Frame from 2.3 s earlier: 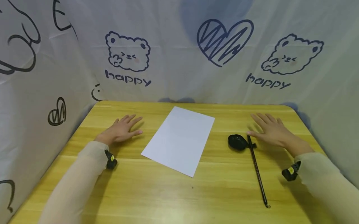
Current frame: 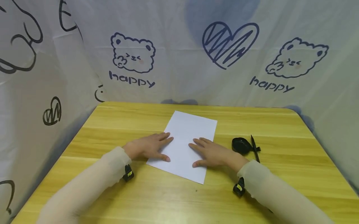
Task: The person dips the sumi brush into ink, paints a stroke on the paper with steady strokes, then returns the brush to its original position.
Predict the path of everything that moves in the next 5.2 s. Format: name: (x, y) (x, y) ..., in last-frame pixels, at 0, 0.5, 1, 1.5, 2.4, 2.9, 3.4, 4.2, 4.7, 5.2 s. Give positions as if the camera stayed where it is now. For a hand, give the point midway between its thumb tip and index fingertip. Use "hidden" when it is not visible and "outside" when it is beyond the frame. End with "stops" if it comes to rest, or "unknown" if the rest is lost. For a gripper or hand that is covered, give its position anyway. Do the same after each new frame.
white sheet of paper: (184, 146) (187, 152) (190, 157) (193, 161) (195, 165) stops
left hand: (172, 146) (171, 148) (171, 155) (171, 161) stops
right hand: (189, 152) (193, 159) (198, 164) (202, 168) (224, 163) (241, 159) (252, 165) (255, 168) (256, 165) (256, 159)

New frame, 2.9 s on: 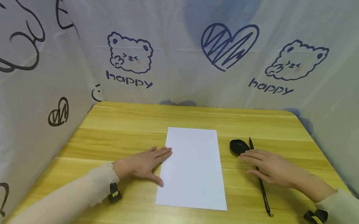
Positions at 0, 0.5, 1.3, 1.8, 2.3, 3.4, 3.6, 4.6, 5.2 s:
black sumi brush: (259, 175) (259, 175) (259, 175) (259, 174) (257, 169) (261, 141) (262, 136) (262, 126) (261, 127)
right hand: (238, 163) (249, 169) (252, 172) (253, 169) (253, 163) (248, 140) (248, 136) (249, 128) (249, 129)

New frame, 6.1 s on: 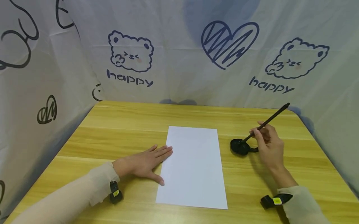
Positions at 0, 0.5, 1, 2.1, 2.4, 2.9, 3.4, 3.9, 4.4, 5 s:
black sumi brush: (264, 124) (257, 126) (260, 126) (267, 125) (267, 125) (266, 125) (267, 125) (266, 125) (270, 124) (267, 125)

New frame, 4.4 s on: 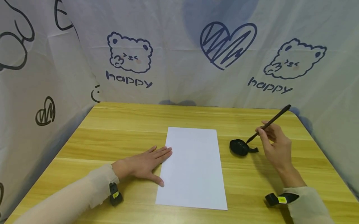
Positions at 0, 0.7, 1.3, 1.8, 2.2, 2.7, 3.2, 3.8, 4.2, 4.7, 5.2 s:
black sumi brush: (268, 124) (265, 125) (266, 125) (265, 125) (263, 125) (263, 125) (262, 125) (261, 125) (260, 124) (259, 124) (256, 125)
right hand: (255, 126) (254, 126) (254, 126) (254, 126) (252, 127) (252, 127) (251, 128) (251, 128) (249, 127) (248, 127) (247, 128)

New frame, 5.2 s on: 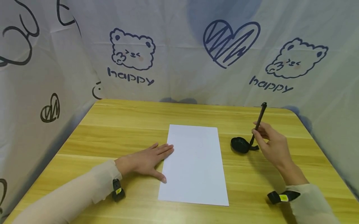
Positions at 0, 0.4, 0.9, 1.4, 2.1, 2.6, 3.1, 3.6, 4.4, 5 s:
black sumi brush: (258, 124) (257, 121) (235, 120) (219, 121) (199, 124) (190, 125) (185, 127) (184, 129) (183, 134) (186, 135)
right hand: (249, 127) (246, 123) (226, 125) (211, 125) (192, 128) (183, 128) (180, 130) (178, 132) (179, 136) (181, 139)

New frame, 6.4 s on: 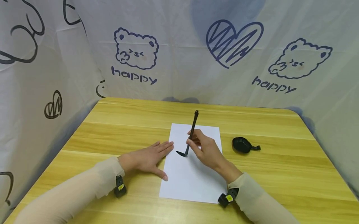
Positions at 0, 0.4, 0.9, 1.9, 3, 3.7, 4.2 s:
black sumi brush: (192, 133) (193, 132) (194, 132) (198, 132) (205, 132) (212, 132) (216, 133)
right hand: (186, 136) (187, 136) (188, 136) (192, 136) (199, 136) (204, 136) (208, 136)

